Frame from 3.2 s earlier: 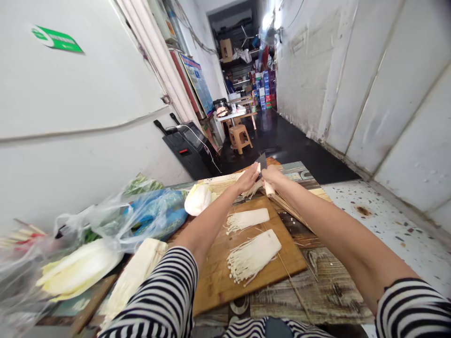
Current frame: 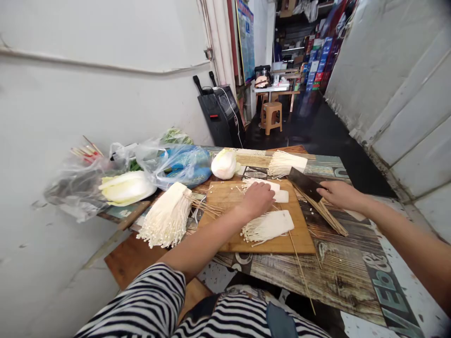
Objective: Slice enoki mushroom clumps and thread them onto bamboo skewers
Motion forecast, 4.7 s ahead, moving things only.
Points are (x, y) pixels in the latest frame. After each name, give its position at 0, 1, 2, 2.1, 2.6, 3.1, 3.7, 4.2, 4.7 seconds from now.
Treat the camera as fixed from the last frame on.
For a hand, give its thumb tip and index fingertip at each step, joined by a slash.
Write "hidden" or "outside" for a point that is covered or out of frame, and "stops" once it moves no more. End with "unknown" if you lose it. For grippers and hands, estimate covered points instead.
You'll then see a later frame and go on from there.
cleaver with pale wooden handle: (312, 188) (309, 188) (336, 178) (335, 178) (336, 184) stops
flat enoki mushroom slice: (262, 186) (265, 188) (260, 183) (260, 183) (265, 189) (257, 179) (260, 185) (259, 183) (234, 187)
left hand: (273, 199)/(270, 197) (275, 188)/(274, 187) (277, 198)/(278, 193) (276, 197)/(278, 191) (276, 191)/(275, 186) (269, 170)/(265, 171) (271, 167)/(266, 171) (275, 163)/(271, 169) (252, 187)/(248, 188)
right hand: (318, 189)/(319, 197) (316, 193)/(317, 197) (343, 186)/(341, 183) (341, 187)/(338, 185) (291, 188)/(289, 189) (265, 169)/(268, 174) (268, 167)/(275, 172) (283, 172)/(285, 170) unknown

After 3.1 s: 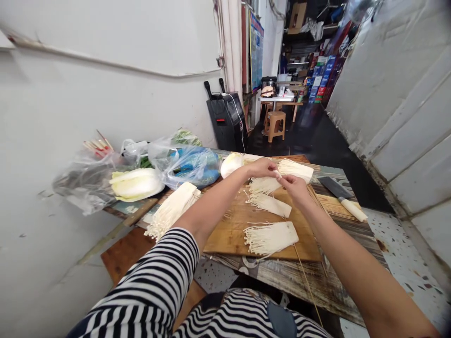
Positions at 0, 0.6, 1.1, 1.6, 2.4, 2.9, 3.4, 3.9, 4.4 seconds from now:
slim enoki mushroom slice: (271, 205) (271, 205) (271, 205) (271, 205) (279, 224) stops
flat enoki mushroom slice: (265, 185) (267, 190) (267, 189) (244, 191) (272, 206) stops
narrow enoki mushroom strip: hidden hidden (286, 187) (286, 191) (287, 197) stops
bamboo skewer: (305, 277) (305, 277) (305, 277) (305, 277) (313, 285) (310, 278) (309, 276) (309, 273) (306, 270)
left hand: (279, 177)/(274, 177) (281, 174)/(276, 177) (284, 170)/(280, 176) (262, 192)/(258, 193) (292, 227)/(294, 221) (276, 232)/(287, 225) (278, 233)/(288, 227) (280, 232)/(289, 228) (281, 231)/(289, 230)
right hand: (275, 176)/(276, 180) (278, 174)/(284, 179) (291, 180)/(293, 178) unknown

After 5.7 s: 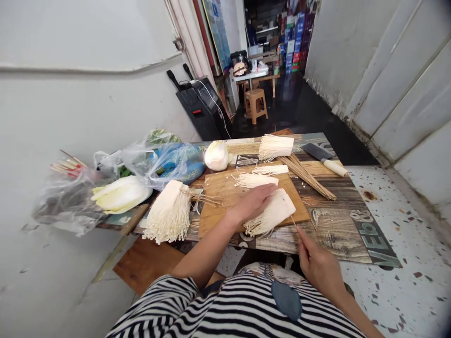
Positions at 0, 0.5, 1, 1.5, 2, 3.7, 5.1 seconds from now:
broad enoki mushroom slice: (271, 212) (258, 195) (250, 176) (250, 202) (255, 213) (256, 218) (243, 206)
slim enoki mushroom slice: (265, 198) (248, 182) (241, 163) (241, 191) (248, 203) hidden hidden
bamboo skewer: (294, 223) (293, 193) (291, 162) (288, 197) (284, 201) (304, 234) hidden
left hand: (270, 197)/(277, 188) (251, 175)/(256, 171) (242, 158)/(244, 159) (253, 176)/(249, 181) (257, 191)/(254, 191) (289, 165)/(287, 167) (227, 202)/(236, 183)
right hand: (302, 242)/(297, 227) (301, 220)/(289, 207) (295, 185)/(289, 173) (286, 215)/(279, 207) (279, 211)/(279, 202) (266, 195)/(266, 192) unknown

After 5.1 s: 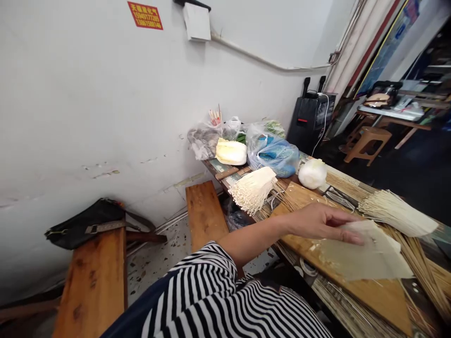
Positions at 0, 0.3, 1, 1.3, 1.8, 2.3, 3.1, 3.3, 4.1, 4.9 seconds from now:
thick enoki mushroom clump: (398, 213) (398, 213) (398, 213) (398, 213) (398, 213) (398, 213) (398, 213) (398, 213) (401, 219) (408, 202)
broad enoki mushroom slice: (363, 255) (290, 185) (255, 185) stops
bamboo skewer: hidden (321, 194) (283, 198) (284, 199) (284, 199) hidden hidden hidden hidden hidden
small enoki mushroom sprig: hidden (318, 246) (318, 246) (318, 246) (327, 248) (373, 217) hidden hidden hidden hidden
left hand: (362, 242)/(374, 230) (286, 186)/(289, 176) (252, 172)/(251, 174) (262, 179)/(258, 173) (306, 263)/(306, 260) (378, 231)/(367, 229) (403, 249)/(398, 240) (361, 245)/(372, 241) (403, 233)/outside (418, 215)/outside

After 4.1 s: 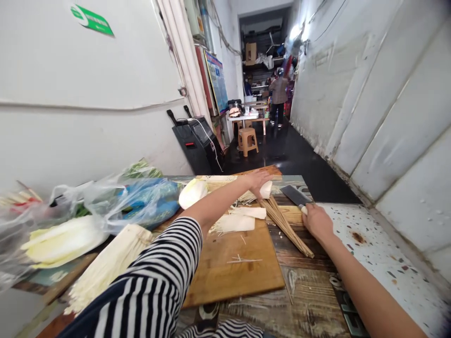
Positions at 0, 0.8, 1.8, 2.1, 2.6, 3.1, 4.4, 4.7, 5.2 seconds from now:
cleaver with pale wooden handle: (300, 201) (287, 231) (279, 311) (275, 290) (273, 292) (273, 292) (268, 293) (261, 266) (256, 285)
thick enoki mushroom clump: (258, 190) (251, 178) (231, 251) (225, 256) stops
left hand: (260, 200)/(274, 177) (256, 185)/(263, 157) (249, 281)/(245, 238) (252, 281)/(247, 242) (255, 288)/(249, 245) (254, 290)/(250, 247) (250, 284)/(249, 246) stops
right hand: (304, 212)/(306, 210) (299, 240)/(300, 241) (283, 327)/(288, 336) (276, 301)/(282, 311) (273, 302)/(280, 312) (273, 304)/(279, 312) (262, 297)/(269, 303) (256, 282)/(261, 288) (247, 286)/(252, 292)

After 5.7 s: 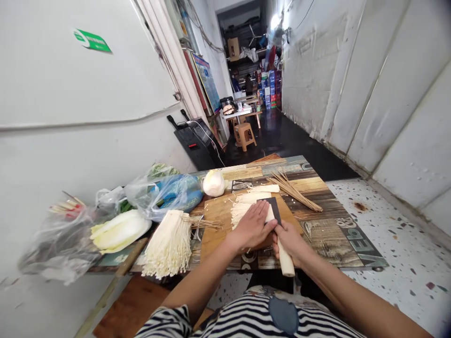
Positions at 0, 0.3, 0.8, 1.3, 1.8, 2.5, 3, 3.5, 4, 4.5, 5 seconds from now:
cleaver with pale wooden handle: (275, 223) (267, 197) (271, 179) (304, 201) (297, 232) stops
flat enoki mushroom slice: (255, 215) (248, 195) (254, 180) (257, 197) stops
left hand: (276, 223)/(269, 206) (264, 204)/(257, 179) (266, 177)/(263, 169) (272, 192)/(267, 182) (279, 225)/(270, 205) stops
right hand: (270, 225)/(274, 229) (261, 210)/(266, 209) (264, 175)/(264, 180) (302, 204)/(307, 206) (297, 233)/(302, 240) (296, 233)/(300, 240) (295, 234)/(300, 240) stops

